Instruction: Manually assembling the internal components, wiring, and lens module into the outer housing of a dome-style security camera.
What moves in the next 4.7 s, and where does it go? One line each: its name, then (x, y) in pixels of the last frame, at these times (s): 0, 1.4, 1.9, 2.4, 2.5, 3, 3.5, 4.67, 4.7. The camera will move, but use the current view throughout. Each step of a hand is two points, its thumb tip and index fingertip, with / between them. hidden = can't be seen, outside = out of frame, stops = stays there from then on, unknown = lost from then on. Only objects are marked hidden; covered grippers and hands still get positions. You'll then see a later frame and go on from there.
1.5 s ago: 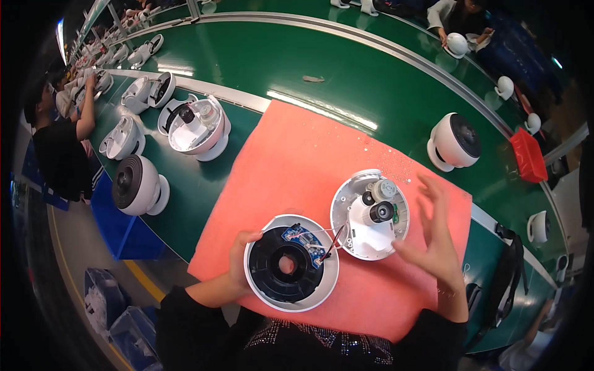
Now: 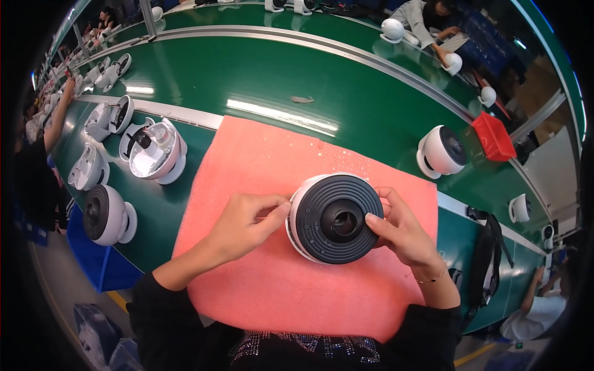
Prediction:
white dome security camera: (334, 219) (332, 227) (332, 219) (329, 218) (327, 219) (329, 219) (342, 187) (330, 91) (331, 93)
left hand: (294, 214)/(292, 212) (305, 251)/(293, 223) (308, 222)/(269, 219) (308, 216)/(270, 214) (308, 215)/(268, 214) (305, 214)/(281, 216) (323, 237)/(316, 147) (273, 85)/(311, 84) (275, 86)/(313, 86)
right hand: (368, 213)/(366, 195) (358, 248)/(366, 210) (355, 188)/(367, 211) (339, 228)/(348, 194) (336, 239)/(333, 205) (347, 202)/(342, 184) (340, 226)/(366, 154) (300, 162)/(366, 101) (303, 161)/(366, 103)

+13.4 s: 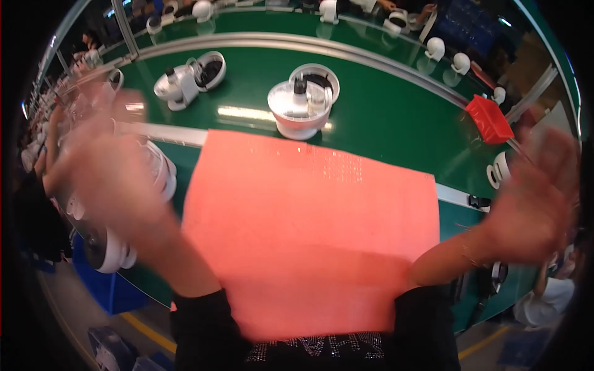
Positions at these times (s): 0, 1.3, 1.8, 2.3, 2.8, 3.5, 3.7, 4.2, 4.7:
white dome security camera: (302, 104) (307, 112) (302, 288) (310, 284) (311, 271) (308, 272) (305, 270) (299, 270) (301, 254)
left hand: (105, 200)/(96, 160) (245, 76)/(273, 91) (348, 249)/(340, 252) (273, 307)/(285, 297) (268, 291)/(263, 275) (282, 290)/(245, 279) (281, 287)/(243, 278) (271, 281)/(239, 270) (295, 291)/(265, 210)
right hand: (543, 218)/(556, 129) (398, 159)/(393, 156) (365, 331)/(350, 292) (351, 312)/(333, 268) (340, 242)/(334, 229) (325, 226)/(352, 233) (322, 238)/(346, 232) (322, 290)/(299, 255) (310, 283)/(326, 198)

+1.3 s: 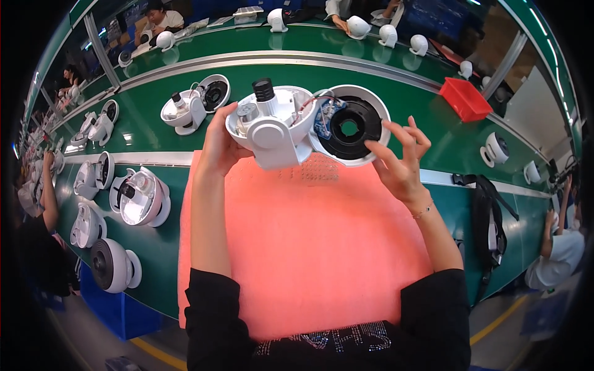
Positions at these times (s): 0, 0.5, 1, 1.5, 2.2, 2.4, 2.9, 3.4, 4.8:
white dome security camera: (288, 125) (303, 278) (309, 272) (308, 260) (306, 261) (302, 260) (297, 260) (292, 240) (347, 84)
left hand: (231, 101)/(257, 110) (342, 240)/(337, 245) (282, 301)/(291, 289) (275, 285)/(269, 271) (288, 283)/(254, 278) (287, 281)/(252, 277) (278, 277)/(248, 271) (298, 281)/(263, 212) (276, 75)/(294, 90)
right hand: (377, 153)/(371, 151) (366, 310)/(346, 274) (349, 292)/(328, 255) (332, 233)/(327, 223) (318, 221)/(344, 225) (316, 231)/(338, 224) (322, 277)/(296, 246) (308, 269)/(311, 194) (358, 96)/(341, 91)

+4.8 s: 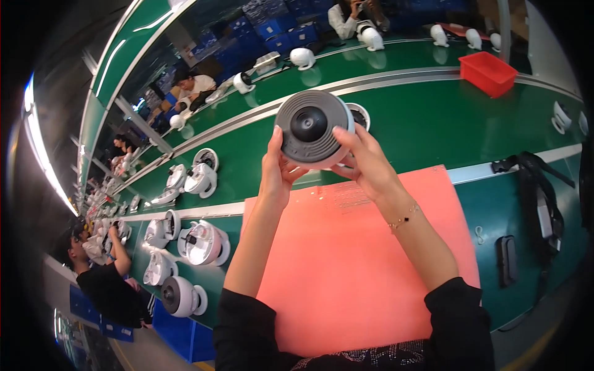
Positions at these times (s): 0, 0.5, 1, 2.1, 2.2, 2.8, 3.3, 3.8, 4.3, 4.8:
white dome security camera: (314, 129) (415, 127) (409, 138) stops
white dome security camera: (358, 118) (346, 137) (330, 149) (380, 285) (372, 285) (360, 277) (358, 276) (355, 277) (348, 279) (345, 277)
left hand: (274, 133)/(301, 137) (325, 146)/(314, 155) (300, 144)/(312, 151) (346, 250)/(354, 240) (336, 275)/(346, 262) (329, 303)/(331, 291) (337, 303)/(320, 291) (337, 299)/(314, 296) stops
right hand: (342, 128)/(338, 124) (427, 120)/(422, 128) (402, 154)/(396, 114) (398, 286)/(391, 255) (394, 282)/(386, 253) (377, 266)/(373, 237) (372, 265)/(380, 248) (368, 242)/(388, 243) (366, 297)/(343, 280) (367, 298)/(337, 279)

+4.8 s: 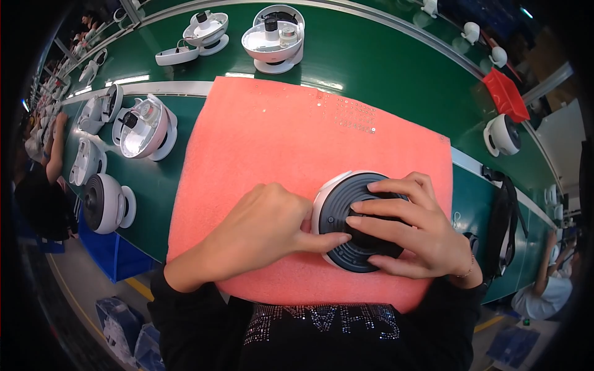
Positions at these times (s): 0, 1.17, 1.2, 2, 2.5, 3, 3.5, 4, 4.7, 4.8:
white dome security camera: (358, 221) (539, 84) hidden (457, 74) (473, 99) stops
white dome security camera: (273, 43) (273, 43) (278, 43) (349, 50) (343, 45) (364, 64) (367, 199) (377, 251) (371, 241) (373, 240)
left hand: (328, 242)/(296, 232) (317, 124)/(304, 49) (300, 102)/(299, 38) (369, 58)/(314, 54) (316, 37)/(314, 44) (313, 12)/(324, 35) (388, 146)/(384, 159) (351, 236)/(368, 222) (338, 282)/(326, 219) (344, 285)/(326, 221)
right hand: (376, 254)/(357, 224) (379, 119)/(406, 29) (382, 126)/(414, 26) (437, 71)/(421, 72) (413, 79)/(405, 69) (424, 140)/(411, 119) (430, 265)/(430, 244) (415, 289)/(416, 252) (403, 260)/(404, 220) (404, 264)/(410, 223)

